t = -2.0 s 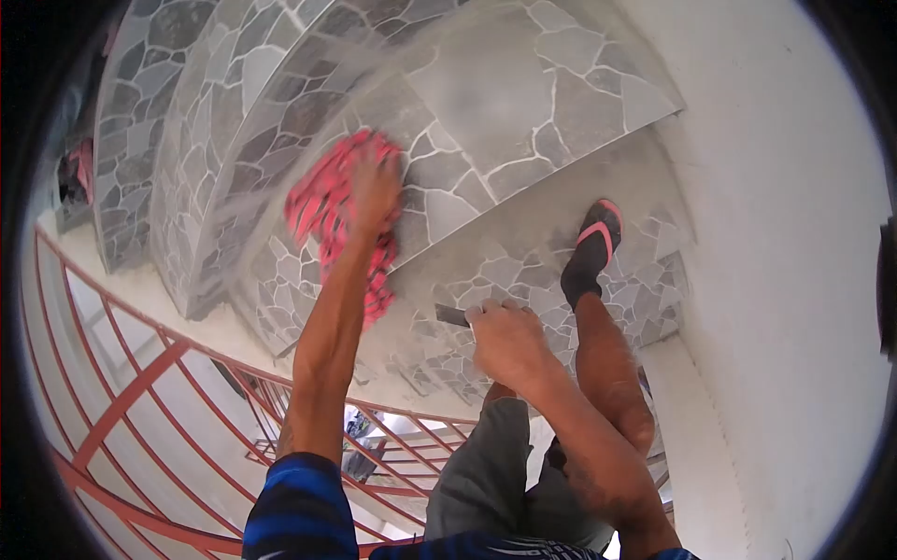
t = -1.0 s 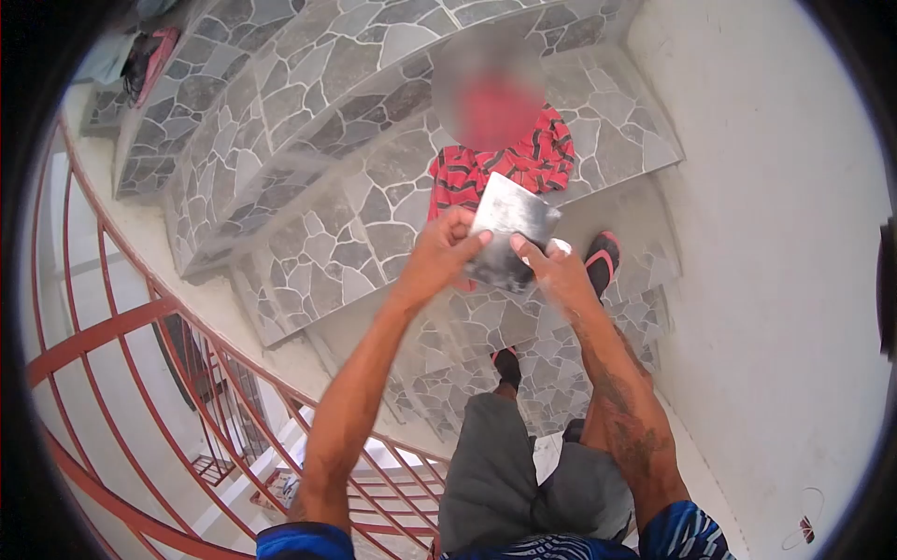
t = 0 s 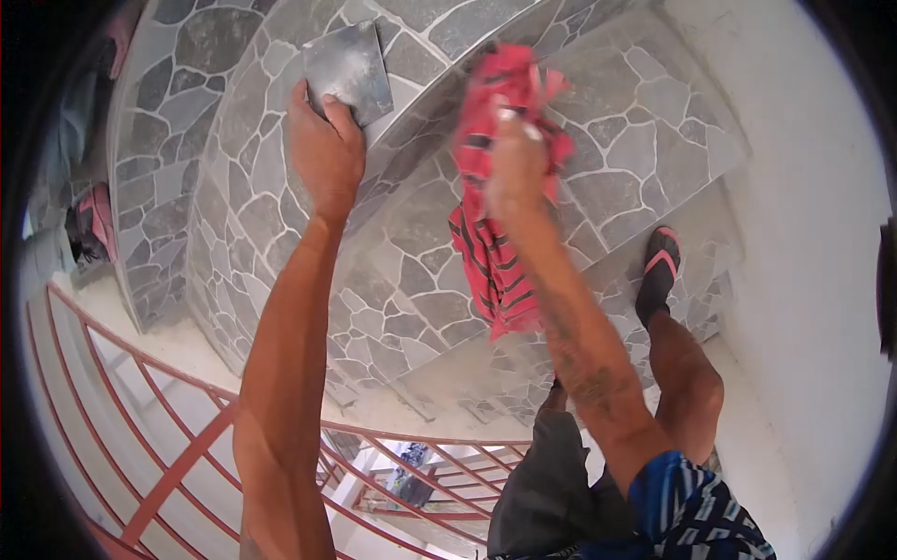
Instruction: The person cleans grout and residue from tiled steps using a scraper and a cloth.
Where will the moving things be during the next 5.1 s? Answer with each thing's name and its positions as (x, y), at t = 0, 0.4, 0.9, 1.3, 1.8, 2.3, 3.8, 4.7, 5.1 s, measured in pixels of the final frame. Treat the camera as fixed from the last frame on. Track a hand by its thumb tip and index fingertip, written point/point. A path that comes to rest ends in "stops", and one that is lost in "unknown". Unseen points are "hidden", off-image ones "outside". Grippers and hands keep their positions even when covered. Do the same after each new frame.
pink striped cloth: (502, 189) (493, 165) (489, 192) (498, 191) (541, 169) (513, 164) (631, 184) (711, 145) (706, 147)
right hand: (499, 103)/(486, 118) (483, 79)/(452, 95) (510, 76)/(489, 82) (498, 89)/(481, 94) (602, 8)/(583, 5) (542, 37)/(530, 36) (712, 136)/(721, 118) (711, 128)/(713, 96) (651, 69)/(658, 33)

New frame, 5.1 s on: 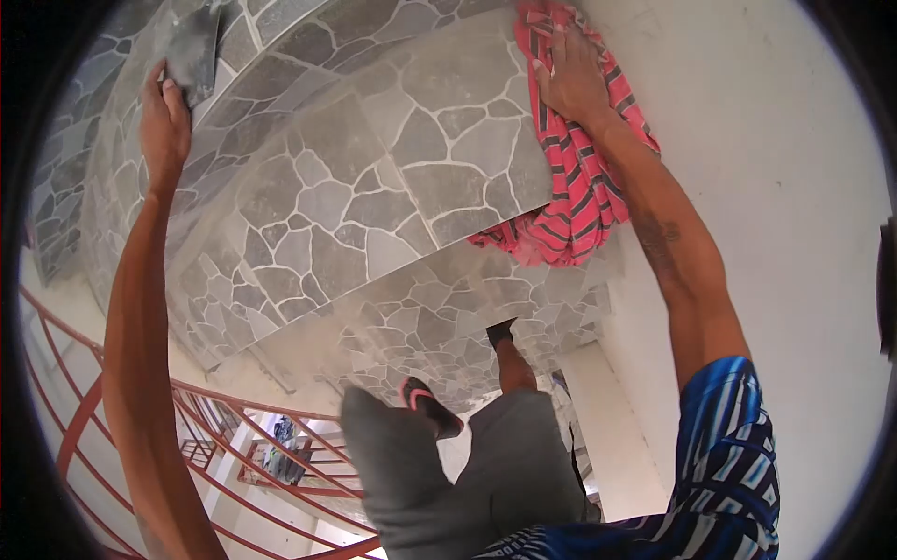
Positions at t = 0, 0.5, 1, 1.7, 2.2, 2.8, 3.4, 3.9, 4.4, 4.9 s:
pink striped cloth: (577, 154) (586, 174) (586, 193) (570, 166) (466, 171) stops
square metal scraper blade: (193, 53) (191, 56) (189, 51) (209, 27) (470, 95) (561, 148) (590, 99) stops
left hand: (171, 81)/(164, 63) (170, 76)/(163, 62) (173, 78)/(161, 68) (187, 49)/(164, 47) (444, 125)/(428, 74) (534, 163)/(529, 134) (493, 213)/(498, 141) stops
right hand: (538, 63)/(560, 27) (581, 125)/(593, 86) (589, 129)/(603, 87) (567, 56)/(574, 45) (543, 161)/(525, 146) (575, 145)/(577, 140) (599, 111)/(606, 101) (602, 122)/(609, 109) (599, 116)/(603, 98) (601, 110)/(603, 102)

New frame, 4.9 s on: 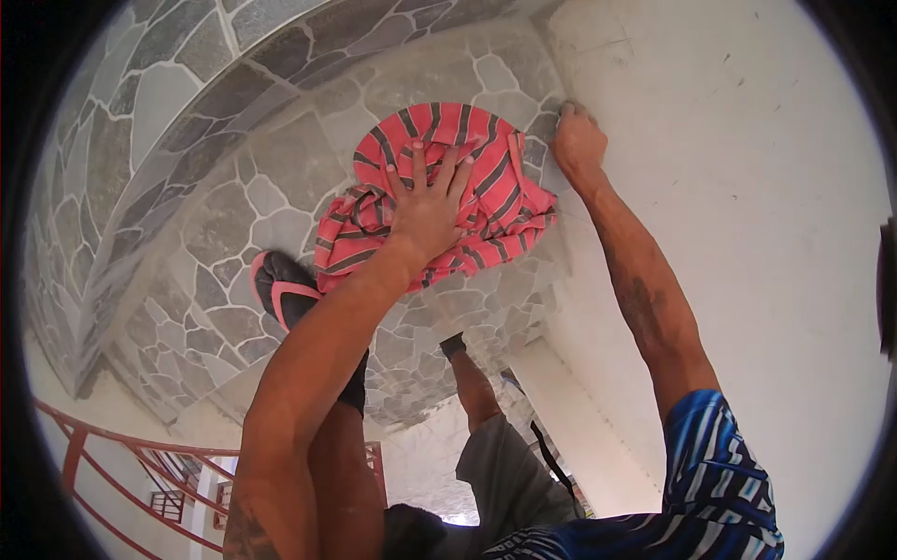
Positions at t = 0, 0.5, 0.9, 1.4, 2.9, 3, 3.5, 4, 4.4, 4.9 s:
square metal scraper blade: (555, 120) (551, 126) (557, 127) (551, 110) (543, 97) (537, 133) (548, 136) (552, 154) (535, 113) (536, 74)
right hand: (561, 126)/(562, 119) (561, 135)/(562, 127) (564, 136)/(567, 126) (561, 119)/(561, 110) (550, 104)/(552, 95) (547, 132)/(550, 120) (559, 137)/(560, 126) (561, 162)/(562, 137) (544, 126)/(542, 105) (542, 84)/(542, 79)

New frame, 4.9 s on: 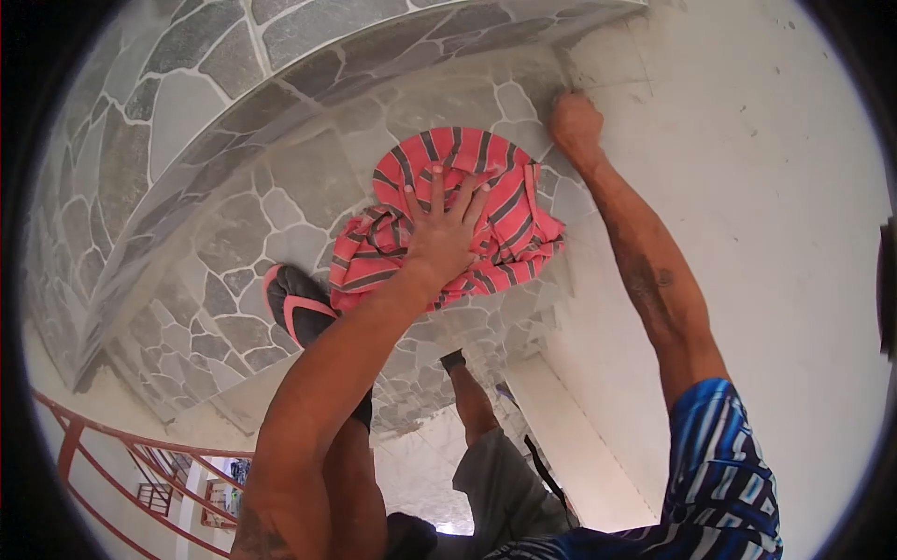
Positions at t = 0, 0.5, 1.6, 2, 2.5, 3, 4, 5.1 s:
square metal scraper blade: (555, 104) (533, 64) (539, 61) (528, 70) (527, 72) (523, 76) (548, 76) (532, 68)
right hand: (560, 115)/(561, 109) (532, 80)/(535, 78) (543, 79)/(544, 62) (534, 77)/(536, 66) (539, 71)/(541, 65) (534, 78)/(540, 69) (557, 76)/(559, 67) (535, 75)/(542, 68)

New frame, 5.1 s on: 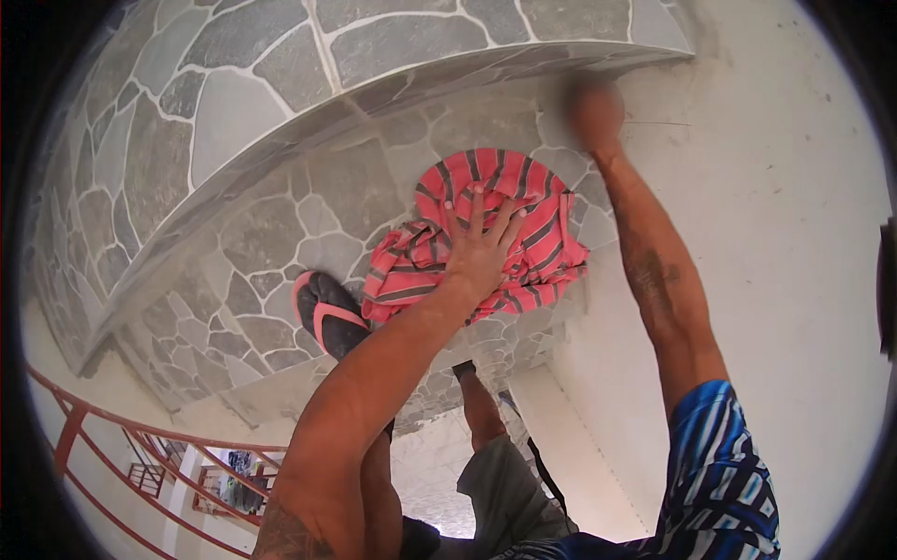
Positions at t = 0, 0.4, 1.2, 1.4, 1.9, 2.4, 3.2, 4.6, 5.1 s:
pink striped cloth: (481, 237) (481, 237) (481, 237) (481, 237) (481, 237) (481, 237) (481, 237) (486, 249) (490, 216)
square metal scraper blade: (575, 98) (576, 96) (579, 98) (573, 99) (546, 102) (546, 99) (564, 95) (583, 218) (553, 259)
right hand: (578, 105)/(584, 99) (577, 102)/(580, 97) (580, 105)/(582, 101) (578, 100)/(582, 97) (560, 113)/(563, 99) (555, 107)/(561, 103) (566, 107)/(570, 104) (589, 226)/(589, 212) (553, 281)/(545, 274)

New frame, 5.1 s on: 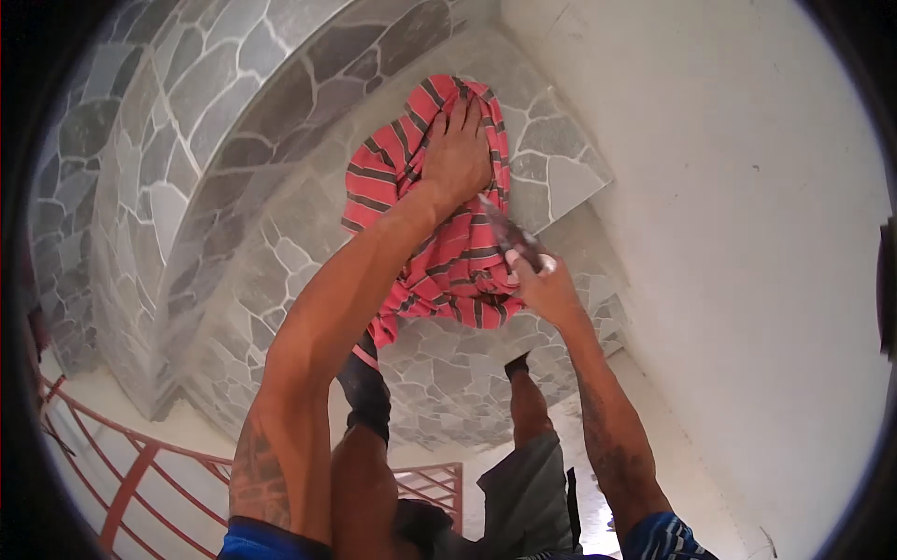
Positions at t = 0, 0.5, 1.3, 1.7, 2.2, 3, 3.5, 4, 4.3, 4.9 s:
pink striped cloth: (435, 210) (446, 202) (423, 200) (423, 200) (416, 213) (491, 171) (495, 209) (510, 206) (481, 189) (476, 184)
square metal scraper blade: (510, 234) (569, 143) (502, 35) (502, 32) (451, 75) (407, 222) (568, 383) (538, 390) (546, 398) (541, 406)
left hand: (480, 148)/(473, 115) (425, 170)/(428, 122) (411, 169)/(418, 127) (412, 169)/(419, 126) (390, 196)/(379, 150) (510, 72)/(495, 34) (569, 195)/(579, 156) (591, 226)/(599, 181) (530, 91)/(513, 65) (503, 108)/(495, 79)
right hand: (511, 258)/(512, 253) (563, 144)/(567, 126) (516, 61)/(517, 45) (515, 65)/(514, 46) (480, 92)/(487, 87) (387, 264)/(391, 304) (554, 398)/(533, 406) (528, 405)/(518, 411) (538, 411)/(518, 419) (527, 419)/(513, 427)

